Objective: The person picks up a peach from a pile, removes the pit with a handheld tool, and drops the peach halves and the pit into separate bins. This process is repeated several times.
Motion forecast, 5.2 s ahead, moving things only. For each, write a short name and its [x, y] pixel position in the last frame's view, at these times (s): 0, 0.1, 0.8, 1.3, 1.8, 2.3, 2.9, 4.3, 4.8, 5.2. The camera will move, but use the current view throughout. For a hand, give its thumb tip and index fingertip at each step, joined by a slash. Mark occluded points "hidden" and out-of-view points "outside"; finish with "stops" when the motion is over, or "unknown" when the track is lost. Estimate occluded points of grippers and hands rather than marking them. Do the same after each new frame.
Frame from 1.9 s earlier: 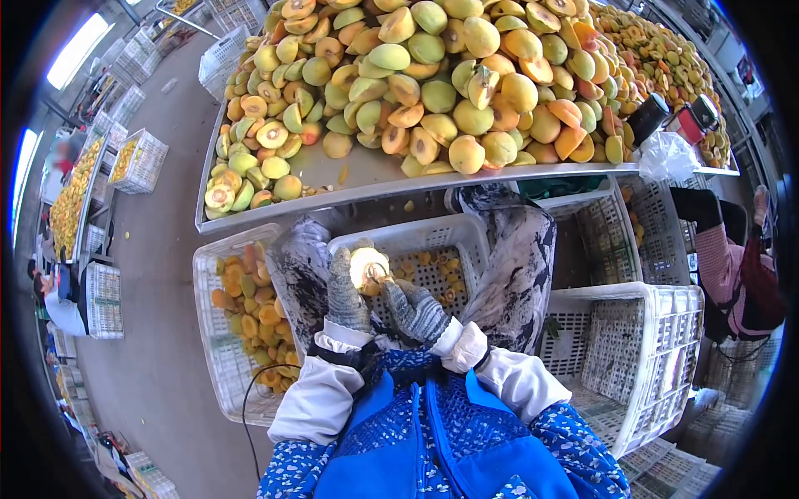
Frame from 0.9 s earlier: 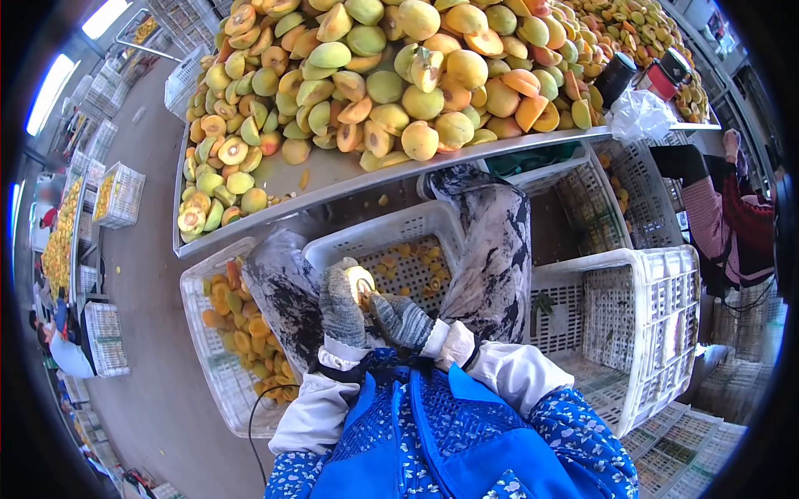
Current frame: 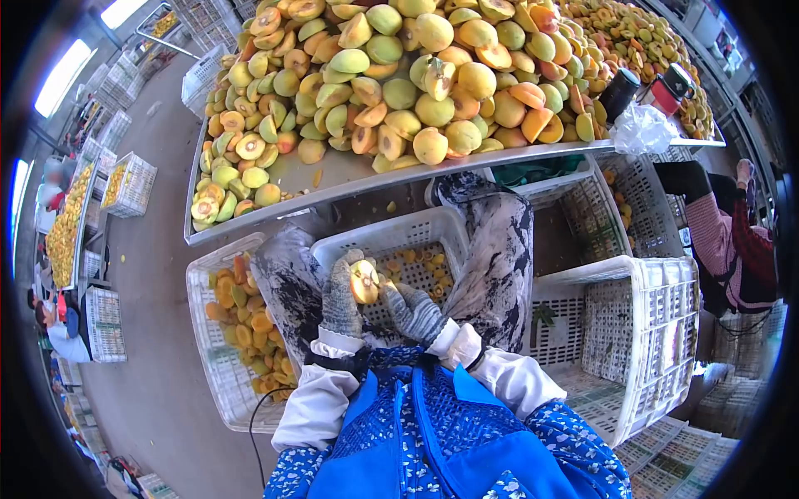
pitting tool: [383, 283] [385, 287] [373, 300] [367, 309] [369, 302] [373, 308] [364, 311] [380, 269] [361, 292] [375, 296]
yellow peach half: [363, 281] [361, 286] [366, 297] [361, 301] [367, 283] [373, 285] [360, 287] hidden hidden hidden
yellow peach half: [251, 146] [251, 146] [251, 146] [251, 146] [251, 146] [251, 146] [251, 146] hidden [312, 235] [340, 245]
left hand: [344, 262]/[360, 256] [341, 265]/[357, 260] [346, 270]/[369, 275] [362, 267]/[369, 271] [354, 263]/[366, 265] [362, 266]/[377, 267] [339, 261]/[370, 265] [262, 161]/[255, 134] [303, 219]/[322, 217] [317, 235]/[337, 227]
right hand: [386, 291]/[381, 292] [390, 291]/[381, 289] [378, 314]/[372, 305] [378, 317]/[368, 329] [381, 295]/[377, 330] [383, 284]/[377, 320] [368, 321]/[364, 332] [404, 287]/[386, 296] [405, 317]/[382, 329] [387, 302]/[373, 315]

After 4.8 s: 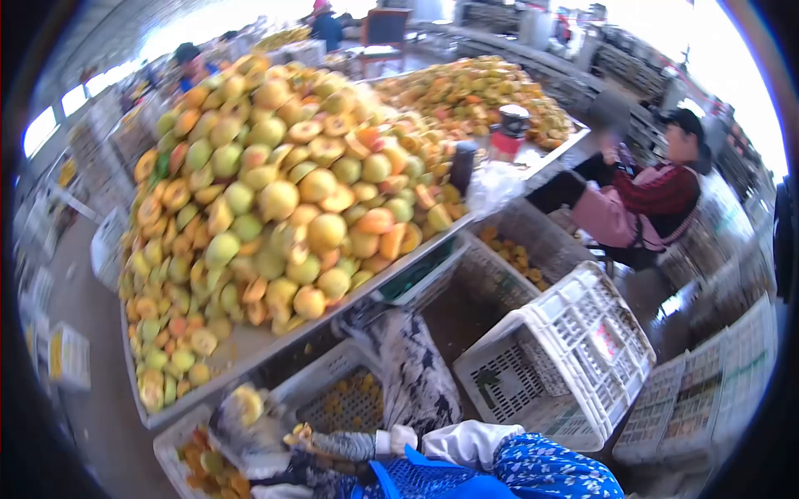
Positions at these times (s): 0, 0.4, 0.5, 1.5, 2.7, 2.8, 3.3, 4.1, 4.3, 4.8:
pitting tool: [301, 438] [317, 435] [322, 429] [312, 420] [318, 432] [321, 433] [327, 431] [318, 449] [319, 441] [320, 436]
yellow peach half: [246, 405] [271, 405] [272, 406] [304, 418] [308, 421] [309, 422] [317, 421] [308, 434] [276, 439] hidden
left hand: [234, 396]/[248, 389] [250, 403]/[263, 392] [247, 403]/[264, 391] [300, 415]/[296, 405] [277, 408]/[302, 407] [278, 408]/[302, 406] [287, 405]/[315, 406] [272, 412]/[308, 414] [236, 430]/[266, 422] [193, 368]/[166, 352]
right hand: [341, 445]/[331, 459] [328, 437]/[323, 450] [332, 436]/[319, 443] [319, 424]/[316, 426] [324, 432]/[318, 448] [325, 435]/[319, 447] [336, 447]/[326, 443] [322, 444]/[332, 464] [323, 432]/[335, 459] [325, 427]/[330, 448]

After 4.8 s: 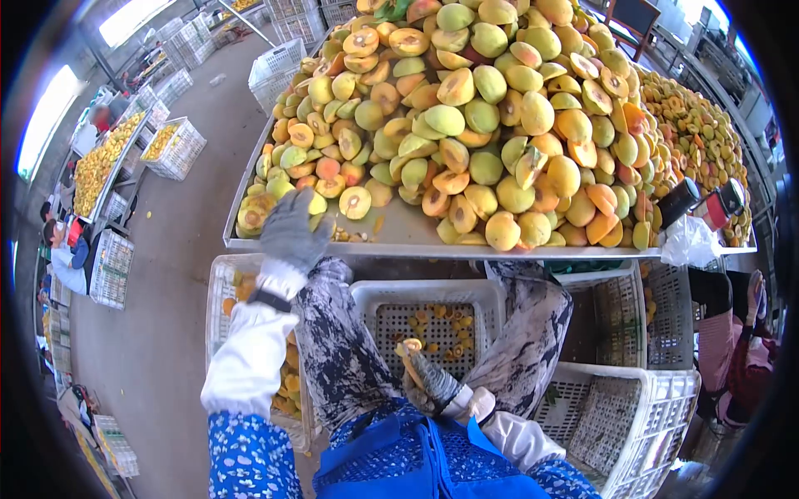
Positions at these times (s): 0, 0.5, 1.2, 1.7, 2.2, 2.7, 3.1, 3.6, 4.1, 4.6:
pitting tool: [408, 359] [422, 356] [405, 361] [403, 354] [406, 360] [404, 360] [401, 361] [399, 367] [399, 371] [404, 380]
yellow-green peach half: [355, 202] [376, 216] [388, 333] [399, 343] [403, 350] [394, 355] [398, 350] [398, 356] [395, 358] [403, 347]
left hand: [328, 222]/[305, 190] [383, 225]/[375, 200] [366, 317]/[387, 312] [386, 331]/[401, 326] [395, 336]/[410, 335] [396, 345]/[404, 339] [390, 339]/[402, 334] [389, 343]/[403, 344] [398, 338]/[406, 345] [400, 316]/[411, 337]
right hand: [420, 354]/[408, 376] [431, 352]/[417, 377] [417, 370]/[404, 375] [410, 364]/[400, 367] [407, 370]/[400, 367] [404, 371]/[395, 371] [406, 369]/[402, 365] [405, 374]/[405, 375] [406, 377]/[396, 385] [416, 372]/[406, 402]

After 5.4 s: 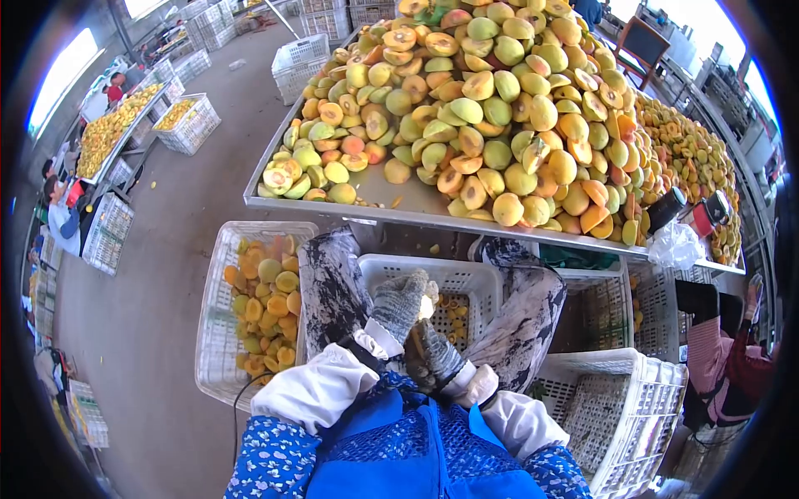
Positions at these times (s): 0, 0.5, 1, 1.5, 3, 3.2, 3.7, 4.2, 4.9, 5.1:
pitting tool: [417, 334] [417, 341] [411, 331] [411, 330] [431, 305] [413, 308] [421, 302] [418, 299] [427, 301] [425, 305]
peach half with split pit: [277, 178] [277, 178] [277, 178] hidden [286, 181] [270, 142] hidden hidden [310, 154] [310, 154]
yellow-green peach half: [321, 131] [321, 131] [321, 131] [321, 131] [321, 131] [321, 131] [321, 130] [333, 150] [398, 295] [402, 299]
left hand: [421, 273]/[431, 286] [424, 275]/[439, 295] [295, 252]/[289, 237] [312, 165]/[312, 143] [292, 173]/[285, 170] [271, 127]/[265, 130] [317, 134]/[321, 109] [344, 138]/[344, 127] [389, 269]/[402, 271] [405, 283]/[410, 278]
right hand: [426, 327]/[414, 348] [430, 326]/[413, 360] [421, 326]/[406, 341] [419, 330]/[414, 332] [423, 308]/[420, 306] [408, 314]/[406, 312] [415, 307]/[412, 309] [417, 307]/[412, 305] [440, 300]/[418, 325] [436, 302]/[419, 324]

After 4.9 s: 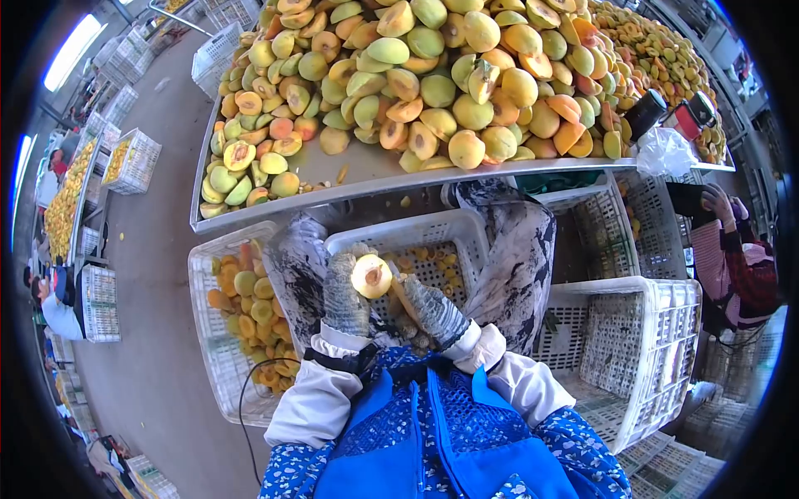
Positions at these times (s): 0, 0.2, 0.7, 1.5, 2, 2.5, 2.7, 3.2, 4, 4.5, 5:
pitting tool: [398, 283] [397, 287] [396, 288] [402, 287] [403, 294] [409, 300] [404, 299] [395, 284] [383, 302] [395, 300] [404, 309]
yellow-green peach half: [371, 276] [377, 278] [384, 284] [389, 280] [394, 284] [403, 278] [402, 268] [387, 256] [381, 280] [391, 286] [385, 281]
left hand: [349, 256]/[365, 252] [371, 266]/[375, 258] [364, 259]/[382, 257] [373, 261]/[388, 260] [382, 257]/[394, 257] [387, 246]/[405, 262] [379, 246]/[395, 258] [361, 238]/[383, 247] [375, 263]/[389, 273] [370, 268]/[396, 281] [375, 258]/[389, 273]
right hand: [412, 280]/[397, 311] [408, 282]/[397, 309] [402, 296]/[390, 301] [409, 301]/[398, 303] [408, 306]/[398, 308] [409, 306]/[400, 314] [399, 313]/[396, 317] [388, 299]/[379, 294] [398, 309]/[379, 314] [395, 317]/[378, 327] [417, 317]/[410, 340]

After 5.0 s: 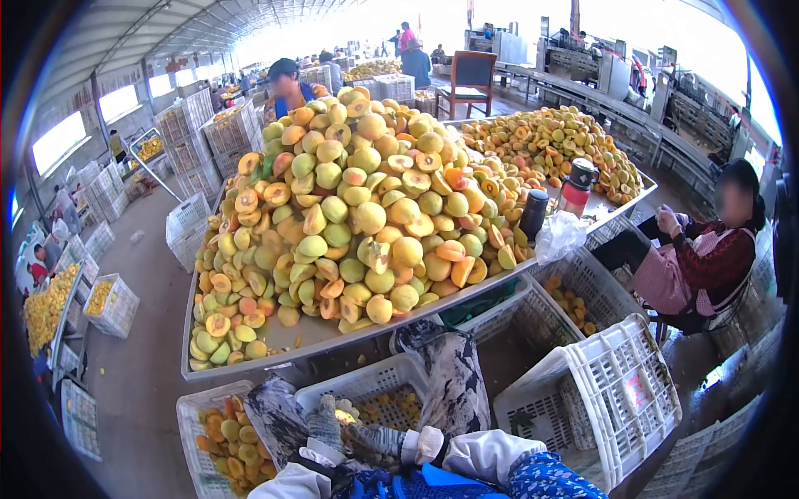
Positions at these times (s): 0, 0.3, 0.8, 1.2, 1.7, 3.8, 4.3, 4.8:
left hand: [328, 397]/[341, 406] [326, 397]/[338, 407] [327, 400]/[340, 407] [328, 402]/[338, 407] [319, 395]/[329, 402] [308, 400]/[331, 403] [220, 364]/[204, 354] [255, 304]/[246, 296]
right hand: [361, 429]/[356, 442] [353, 433]/[345, 446] [354, 435]/[347, 445] [354, 436]/[346, 439] [344, 427]/[342, 441] [345, 436]/[340, 438] [353, 429]/[355, 450] [350, 415]/[351, 431]

